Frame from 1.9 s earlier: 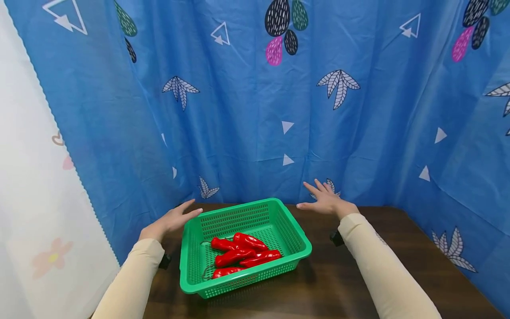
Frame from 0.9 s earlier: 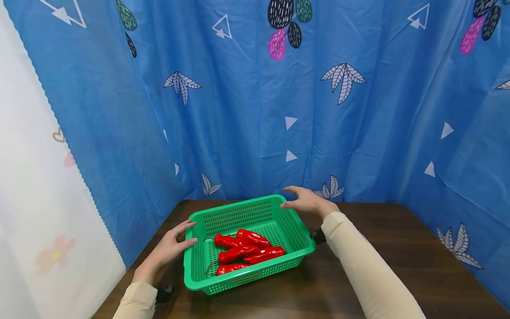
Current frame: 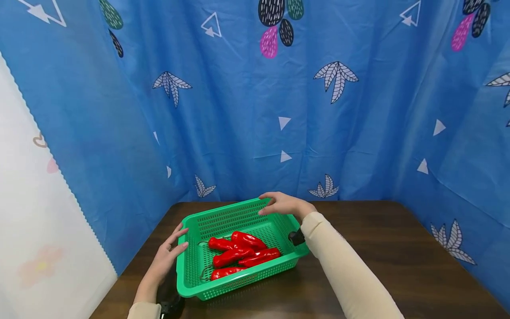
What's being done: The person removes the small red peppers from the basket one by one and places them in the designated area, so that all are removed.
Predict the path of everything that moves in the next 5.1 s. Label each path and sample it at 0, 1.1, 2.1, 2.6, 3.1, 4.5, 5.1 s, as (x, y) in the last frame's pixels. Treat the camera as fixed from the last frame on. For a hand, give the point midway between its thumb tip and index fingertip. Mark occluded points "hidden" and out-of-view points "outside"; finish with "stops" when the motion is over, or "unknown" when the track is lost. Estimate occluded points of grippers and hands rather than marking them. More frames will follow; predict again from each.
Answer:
red pepper: (249, 240) (249, 240) (249, 240) (249, 240) (246, 240) (249, 235) (253, 231)
right hand: (259, 207) (244, 228) (241, 239) (241, 242) (243, 242) (244, 235) (248, 229)

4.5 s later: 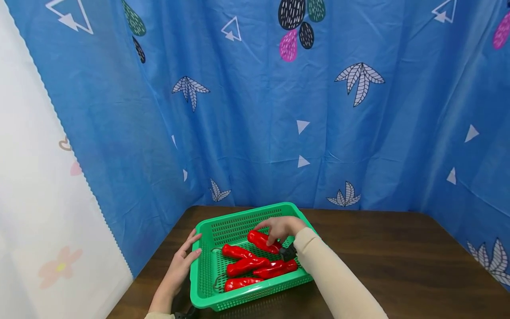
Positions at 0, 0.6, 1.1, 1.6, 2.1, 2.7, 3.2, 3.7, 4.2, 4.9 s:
red pepper: (264, 242) (268, 238) (274, 230) (278, 225) (296, 220) (326, 217) (337, 227) (336, 234) (337, 247) (339, 251)
right hand: (259, 242) (263, 236) (272, 224) (276, 217) (297, 211) (331, 208) (340, 219) (339, 227) (339, 242) (342, 246)

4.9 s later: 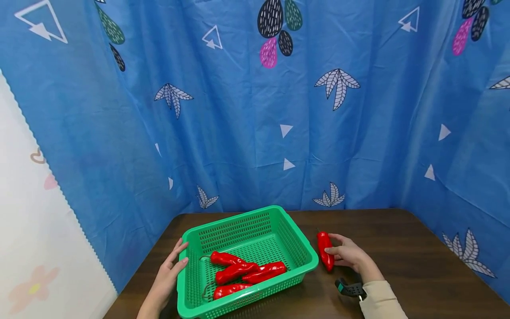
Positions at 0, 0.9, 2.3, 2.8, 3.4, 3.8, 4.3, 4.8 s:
right hand: (328, 246) (331, 247) (336, 247) (338, 230) (318, 223) (300, 222) (281, 220) (266, 220)

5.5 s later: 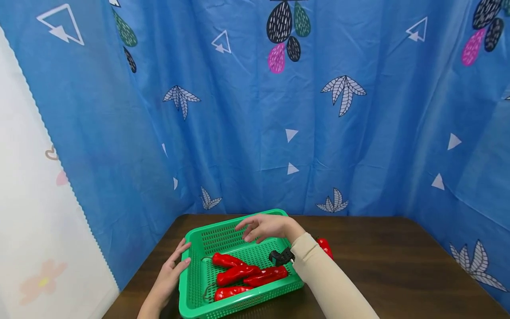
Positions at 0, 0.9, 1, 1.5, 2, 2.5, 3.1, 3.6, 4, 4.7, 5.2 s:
red pepper: (237, 274) (237, 274) (237, 274) (237, 274) (237, 277) (236, 278) (234, 277) (235, 270) (235, 263) (246, 243) (264, 233)
right hand: (240, 239) (238, 263) (238, 262) (235, 269) (235, 274) (234, 275) (231, 275) (232, 268) (234, 260) (245, 242) (265, 230)

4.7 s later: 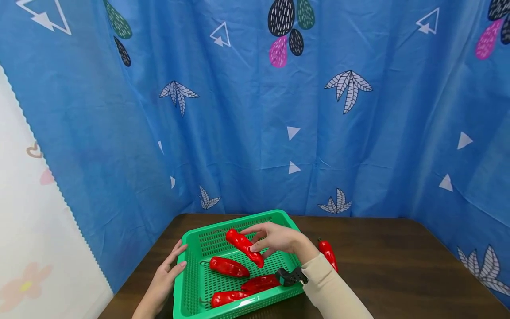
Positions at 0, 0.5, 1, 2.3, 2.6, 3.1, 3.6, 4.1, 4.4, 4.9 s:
red pepper: (245, 246) (263, 236) (280, 234) (337, 243) (340, 251) (341, 257) (341, 259) stops
right hand: (244, 244) (265, 233) (286, 229) (342, 243) (345, 250) (345, 254) stops

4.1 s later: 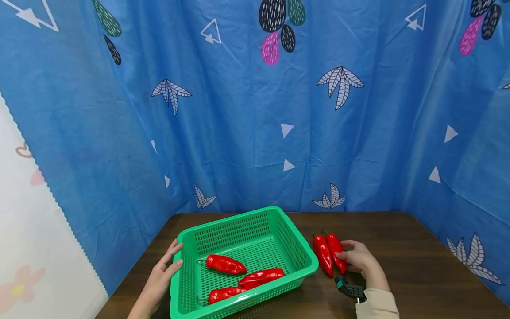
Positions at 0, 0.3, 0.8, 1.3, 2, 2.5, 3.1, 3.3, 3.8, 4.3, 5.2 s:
right hand: (341, 252) (341, 252) (341, 251) (340, 239) (288, 225) (256, 253) (261, 261) (264, 264) (262, 276) (263, 279) (266, 282)

